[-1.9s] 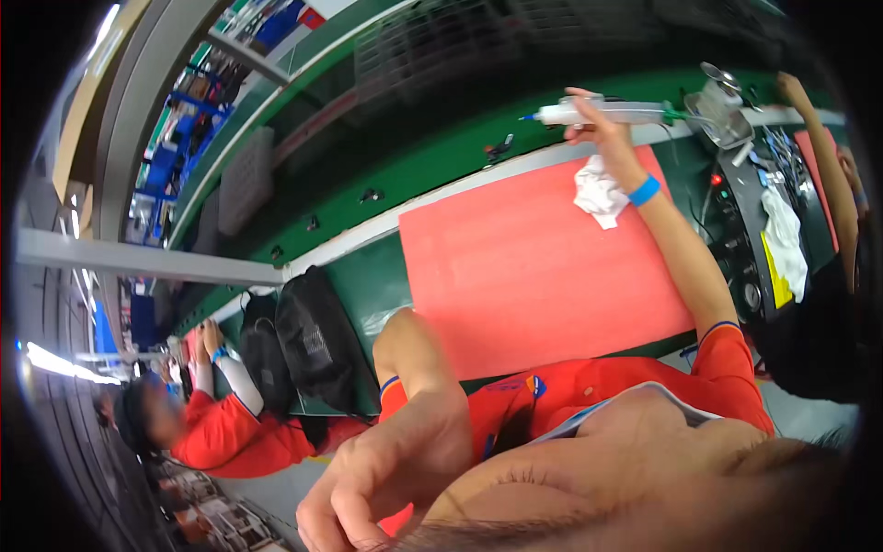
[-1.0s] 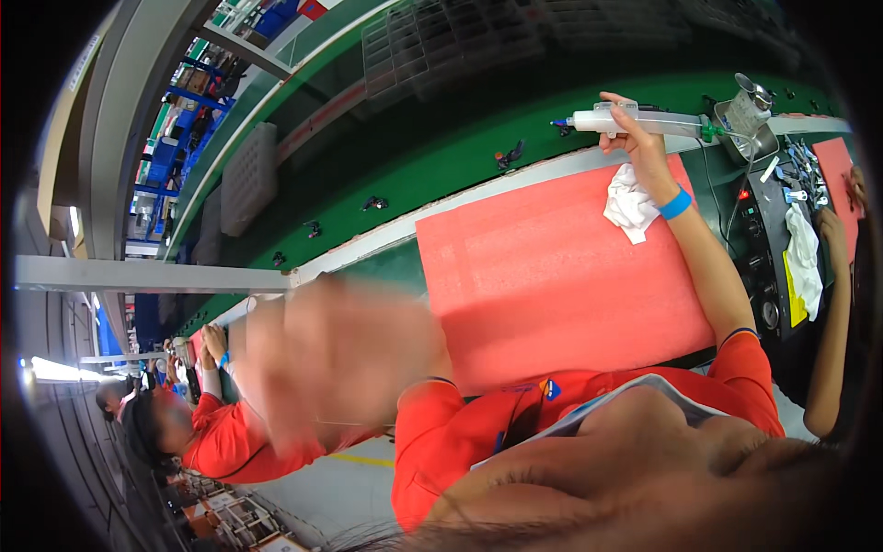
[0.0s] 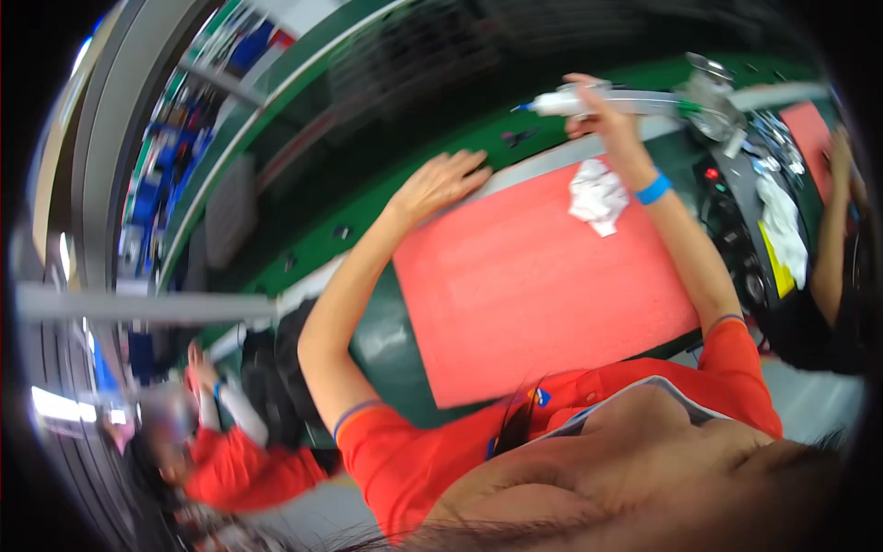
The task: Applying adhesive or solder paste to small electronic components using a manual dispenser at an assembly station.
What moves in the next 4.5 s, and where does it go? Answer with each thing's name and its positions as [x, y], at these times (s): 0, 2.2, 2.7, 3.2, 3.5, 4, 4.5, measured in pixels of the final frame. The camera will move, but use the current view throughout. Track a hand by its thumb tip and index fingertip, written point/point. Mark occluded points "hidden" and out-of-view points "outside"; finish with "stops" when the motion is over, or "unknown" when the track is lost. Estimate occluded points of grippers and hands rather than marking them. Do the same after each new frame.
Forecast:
syringe glue dispenser with blue tip: [604, 102] [579, 171] [581, 172] [581, 171] [590, 166] [585, 172] [581, 182]
small dark earphone part: hidden [505, 176] [506, 177] [502, 176] [499, 176] [495, 188] [495, 191]
left hand: [468, 178]/[481, 170] [508, 184]/[510, 176] [508, 185]/[510, 176] unknown
right hand: [587, 87]/[570, 79] [541, 169]/[542, 148] [538, 172]/[544, 153] [540, 171]/[545, 152] [556, 160]/[559, 132] [551, 169]/[551, 146] [545, 181]/[543, 157]

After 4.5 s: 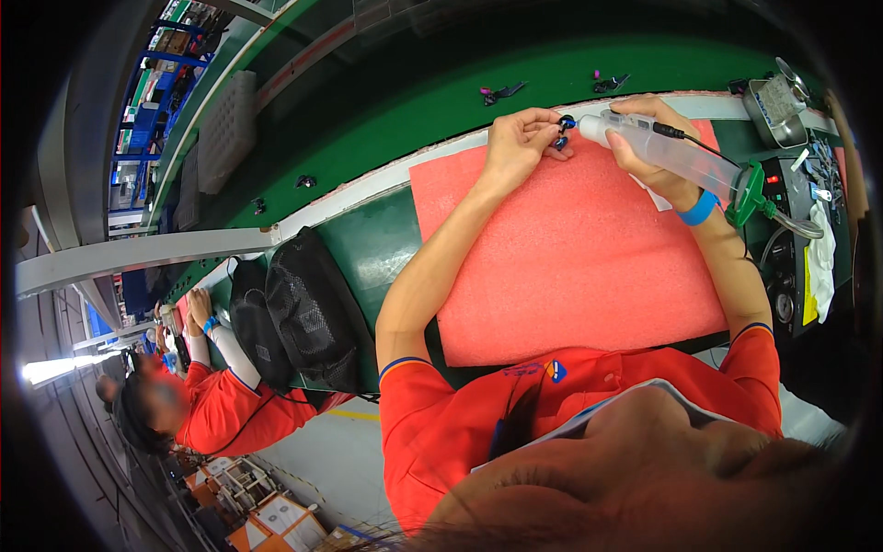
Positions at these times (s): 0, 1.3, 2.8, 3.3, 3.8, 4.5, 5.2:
syringe glue dispenser with blue tip: [657, 148] [682, 112] [651, 145] [650, 144] [653, 144] [681, 132] [657, 152]
small dark earphone part: [563, 131] [381, 132] stops
small dark earphone part: [499, 92] hidden [567, 119] [568, 122] [570, 122] [553, 126] [557, 132]
left hand: [555, 127]/[563, 121] [496, 98]/[485, 89] [554, 124]/[554, 122] [555, 126]/[554, 123] [555, 126]/[553, 122] [549, 129]/[559, 121] [545, 131]/[559, 123]
right hand: [615, 133]/[618, 106] [648, 89]/[649, 61] [607, 129]/[613, 104] [607, 132]/[612, 108] [607, 133]/[614, 111] [648, 116]/[651, 83] [614, 135]/[618, 108]

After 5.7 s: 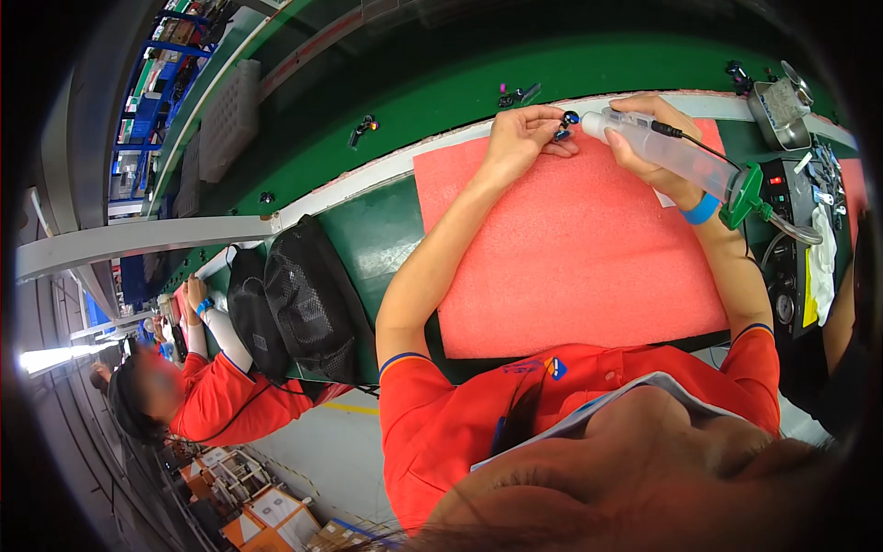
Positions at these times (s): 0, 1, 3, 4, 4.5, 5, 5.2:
syringe glue dispenser with blue tip: [657, 148] [689, 114] [662, 138] [679, 139] [658, 152] stops
small dark earphone part: [566, 126] [528, 73] [467, 93] stops
small dark earphone part: [517, 95] [517, 95] hidden [559, 122] stops
left hand: [556, 122]/[567, 118] [502, 54]/[499, 50] unknown
right hand: [614, 130]/[619, 104] [650, 92]/[658, 61] [611, 120]/[621, 98] [639, 123]/[647, 90] [615, 134]/[621, 106] stops

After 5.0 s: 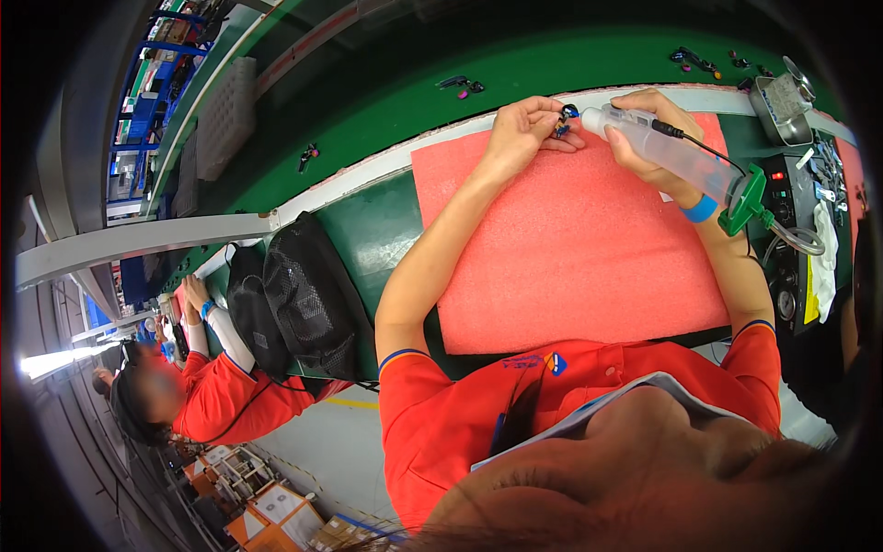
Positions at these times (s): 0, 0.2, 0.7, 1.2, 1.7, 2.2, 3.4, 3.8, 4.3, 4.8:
syringe glue dispenser with blue tip: [660, 145] [660, 147] hidden hidden hidden [793, 128] [676, 126] [664, 128] [664, 127] [687, 134]
small dark earphone part: [566, 118] [566, 119] [531, 65] [491, 77] stops
small dark earphone part: [679, 59] [679, 59] [679, 59] [658, 64] [639, 68] [626, 112] [577, 95] [582, 101] [583, 101] [572, 98]

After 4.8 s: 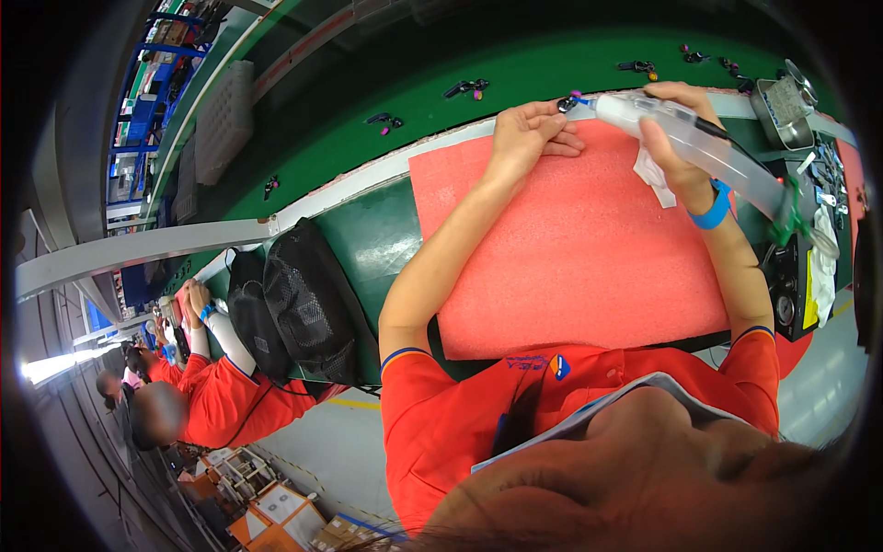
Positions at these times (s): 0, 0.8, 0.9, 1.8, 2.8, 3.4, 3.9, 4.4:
syringe glue dispenser with blue tip: [684, 139] [665, 146] [662, 146] [739, 101] [710, 99] [677, 114] [667, 132] [659, 129]
small dark earphone part: [567, 103] [566, 126] [565, 126] [512, 85] [454, 94] stops
small dark earphone part: [637, 68] [637, 68] [637, 68] [637, 68] [588, 70] [569, 84] [574, 100] [576, 101]
left hand: [566, 118]/[567, 112] [558, 114]/[571, 109] [560, 114]/[572, 109] [501, 67]/[502, 60] [575, 85]/[577, 85] [553, 96]/[551, 88] [567, 108]/[573, 102] [569, 107]/[576, 103]
right hand: [641, 120]/[647, 86] [620, 127]/[627, 101] [619, 127]/[625, 101] [715, 76]/[722, 47] [670, 69]/[674, 43] [642, 94]/[642, 70] [625, 114]/[632, 87] [619, 116]/[626, 90]

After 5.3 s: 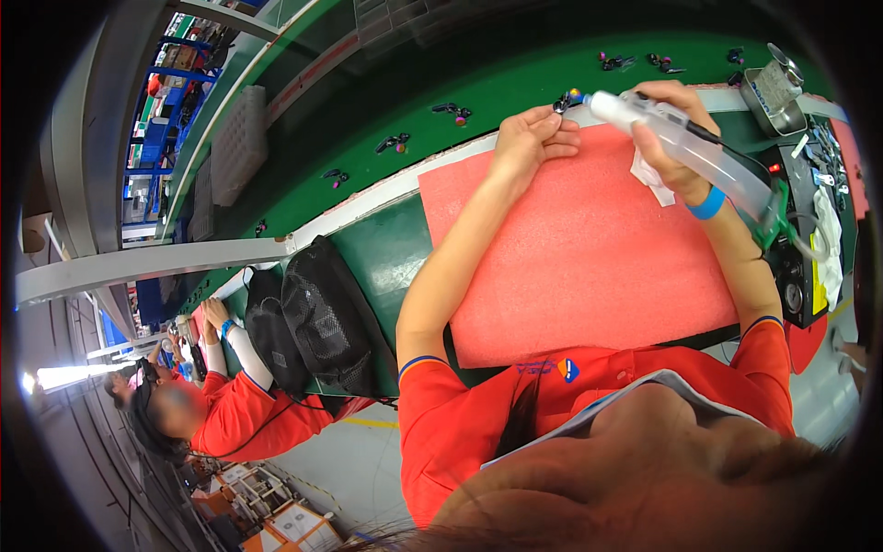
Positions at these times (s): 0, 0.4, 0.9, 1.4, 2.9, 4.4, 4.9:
syringe glue dispenser with blue tip: [676, 139] [668, 136] [654, 140] [655, 142] [683, 106] [647, 136] [649, 133]
small dark earphone part: [566, 102] [567, 121] hidden hidden [468, 102] stops
small dark earphone part: [614, 61] [614, 61] [614, 61] [614, 61] [599, 124] [575, 115] [575, 118]
right hand: [635, 119]/[641, 83] [629, 122]/[633, 88] [616, 127]/[618, 99] [615, 129]/[616, 101] [638, 87]/[644, 57] [606, 127]/[611, 101] [608, 125]/[613, 101]

